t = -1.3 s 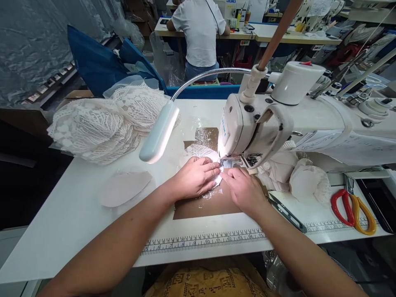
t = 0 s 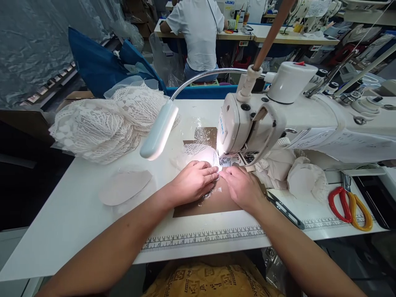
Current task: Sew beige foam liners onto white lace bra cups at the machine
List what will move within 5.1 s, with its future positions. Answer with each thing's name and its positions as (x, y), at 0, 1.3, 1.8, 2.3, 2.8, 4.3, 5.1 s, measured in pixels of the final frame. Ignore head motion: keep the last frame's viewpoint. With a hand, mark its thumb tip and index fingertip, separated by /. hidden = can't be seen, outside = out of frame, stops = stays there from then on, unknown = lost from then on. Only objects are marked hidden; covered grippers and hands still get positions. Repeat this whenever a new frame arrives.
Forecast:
white lace bra cup with beige foam liner: (202, 163) (198, 153) (183, 158) (181, 146) stops
white lace bra cup with beige foam liner: (126, 188) (126, 188) (126, 188) (168, 229) (208, 194) (205, 185) (205, 184)
left hand: (215, 184)/(221, 177) (211, 165)/(212, 155) (186, 164)/(183, 148) (159, 213)/(159, 210) (208, 171)/(213, 163) (213, 178)/(218, 171) (217, 182)/(219, 177)
right hand: (232, 180)/(220, 174) (232, 177)/(222, 170) (231, 180)/(223, 173) (231, 179)/(223, 175) (223, 190)/(225, 195) (230, 175)/(223, 170) (233, 178)/(223, 177)

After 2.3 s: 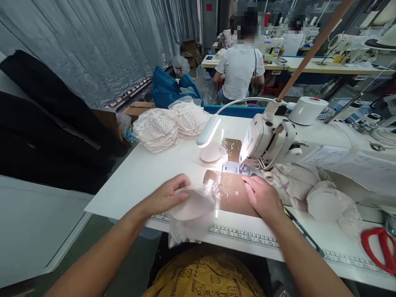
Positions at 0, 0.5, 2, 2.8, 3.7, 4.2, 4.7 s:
white lace bra cup with beige foam liner: (191, 209) (225, 193) (223, 186) (224, 185) (224, 181) (225, 180) (226, 176)
left hand: (190, 191)/(188, 191) (229, 173)/(234, 167) (233, 180)/(238, 175) (235, 183)/(238, 180) (235, 181)/(243, 179) (235, 180)/(242, 177) (234, 177)/(241, 175)
right hand: (249, 184)/(241, 179) (240, 192)/(240, 198) (248, 181)/(242, 176) (250, 184)/(241, 182) (249, 181)/(244, 175) (248, 182)/(240, 174) (248, 182)/(240, 177)

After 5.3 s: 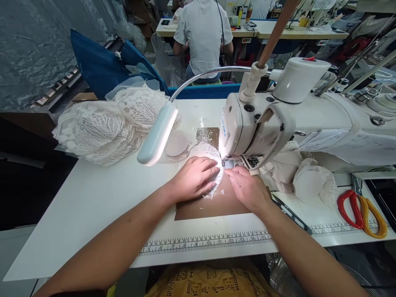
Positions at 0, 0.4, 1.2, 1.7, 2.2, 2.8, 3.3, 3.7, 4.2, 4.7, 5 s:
left hand: (216, 181)/(220, 170) (214, 173)/(206, 181) (214, 187)/(222, 176) (212, 183)/(221, 174) (211, 185)/(222, 178) (217, 183)/(214, 186) (217, 182)/(212, 187) (215, 186)/(220, 183) (214, 188)/(221, 185) (217, 183)/(223, 177) (217, 180)/(223, 173)
right hand: (233, 177)/(223, 170) (234, 178)/(224, 173) (238, 184)/(223, 175) (238, 182)/(223, 174) (239, 187)/(222, 185) (228, 184)/(223, 184) (225, 181)/(223, 179) (226, 183)/(222, 185) (234, 184)/(223, 183) (233, 187)/(223, 188) (233, 188)/(223, 188)

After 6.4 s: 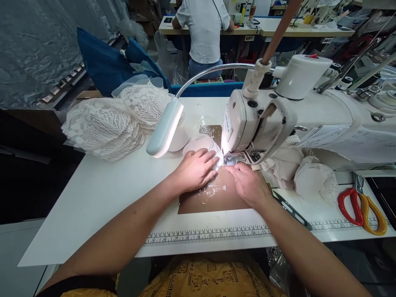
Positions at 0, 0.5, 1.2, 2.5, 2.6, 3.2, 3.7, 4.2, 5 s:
white lace bra cup with beige foam liner: (202, 153) (205, 172) (205, 171) (204, 171) (204, 171) (201, 164) (198, 156) (194, 154) (204, 195)
black thread snips: (292, 210) (292, 210) (292, 210) (292, 210) (292, 210) (292, 210) (292, 210) (286, 206) (277, 200)
left hand: (216, 172)/(219, 160) (214, 191)/(219, 186) (222, 192)/(224, 176) (220, 187)/(223, 180) (220, 188)/(224, 179) (215, 176)/(222, 173) (211, 167)/(218, 160) (212, 169)/(215, 156) (208, 186)/(210, 164)
right hand: (237, 175)/(224, 168) (238, 174)/(229, 169) (235, 178)/(226, 176) (230, 185)/(229, 188) (231, 185)/(229, 189) (231, 180)/(225, 178) (228, 176)/(223, 169) (240, 182)/(233, 173) (277, 203)/(268, 194)

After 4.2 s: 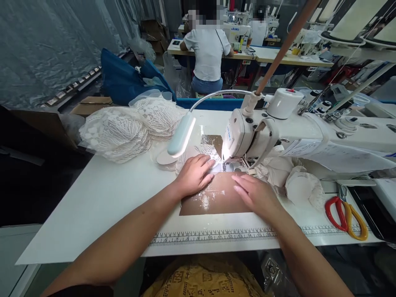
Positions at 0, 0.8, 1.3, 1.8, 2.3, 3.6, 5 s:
white lace bra cup with beige foam liner: (166, 155) (166, 155) (166, 155) (166, 155) (166, 155) (166, 155) (170, 180)
white lace bra cup with beige foam liner: (197, 160) (206, 197) (208, 205) (207, 208) (207, 213) (212, 211) (246, 211)
black thread snips: (278, 209) (271, 205) (242, 190) (224, 184) (222, 187) (234, 191) (242, 189)
left hand: (213, 174)/(215, 163) (210, 188)/(212, 169) (214, 189)/(212, 187) (215, 189)/(220, 188) (217, 193)/(201, 196) (197, 196)/(193, 198) (205, 187)/(196, 196)
right hand: (238, 186)/(232, 178) (271, 206)/(263, 198) (241, 193)/(231, 185) (223, 188)/(216, 180) (218, 190)/(217, 190) (227, 194)/(227, 196) (239, 190)/(239, 189)

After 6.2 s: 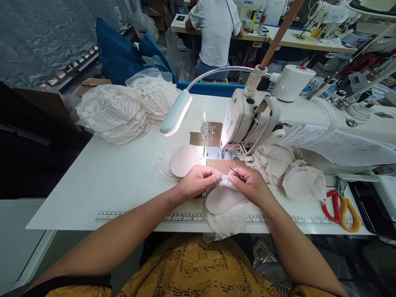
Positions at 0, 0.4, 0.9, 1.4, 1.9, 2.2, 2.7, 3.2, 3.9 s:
white lace bra cup with beige foam liner: (184, 161) (184, 161) (184, 161) (184, 161) (184, 161) (184, 161) (184, 161) (191, 164) (190, 179)
white lace bra cup with beige foam liner: (225, 203) (223, 202) (222, 201) (220, 200) (216, 197) (216, 196) (217, 197) (226, 192) (239, 198)
black thread snips: (238, 175) (237, 175) (236, 176) (233, 183) (230, 195) (229, 200) (229, 204) (240, 177) (244, 183)
left hand: (225, 177)/(217, 187) (224, 175)/(217, 185) (223, 176)/(219, 180) (218, 178)/(216, 173) (212, 177)/(209, 185) (211, 177)/(207, 185) (212, 178)/(205, 186) (204, 168)/(200, 165) (199, 163)/(197, 165)
right hand: (229, 175)/(233, 184) (227, 177)/(228, 182) (225, 179)/(227, 183) (226, 182)/(225, 181) (233, 186)/(226, 189) (232, 185)/(226, 192) (230, 189)/(225, 195) (237, 176)/(235, 175) (244, 186)/(239, 187)

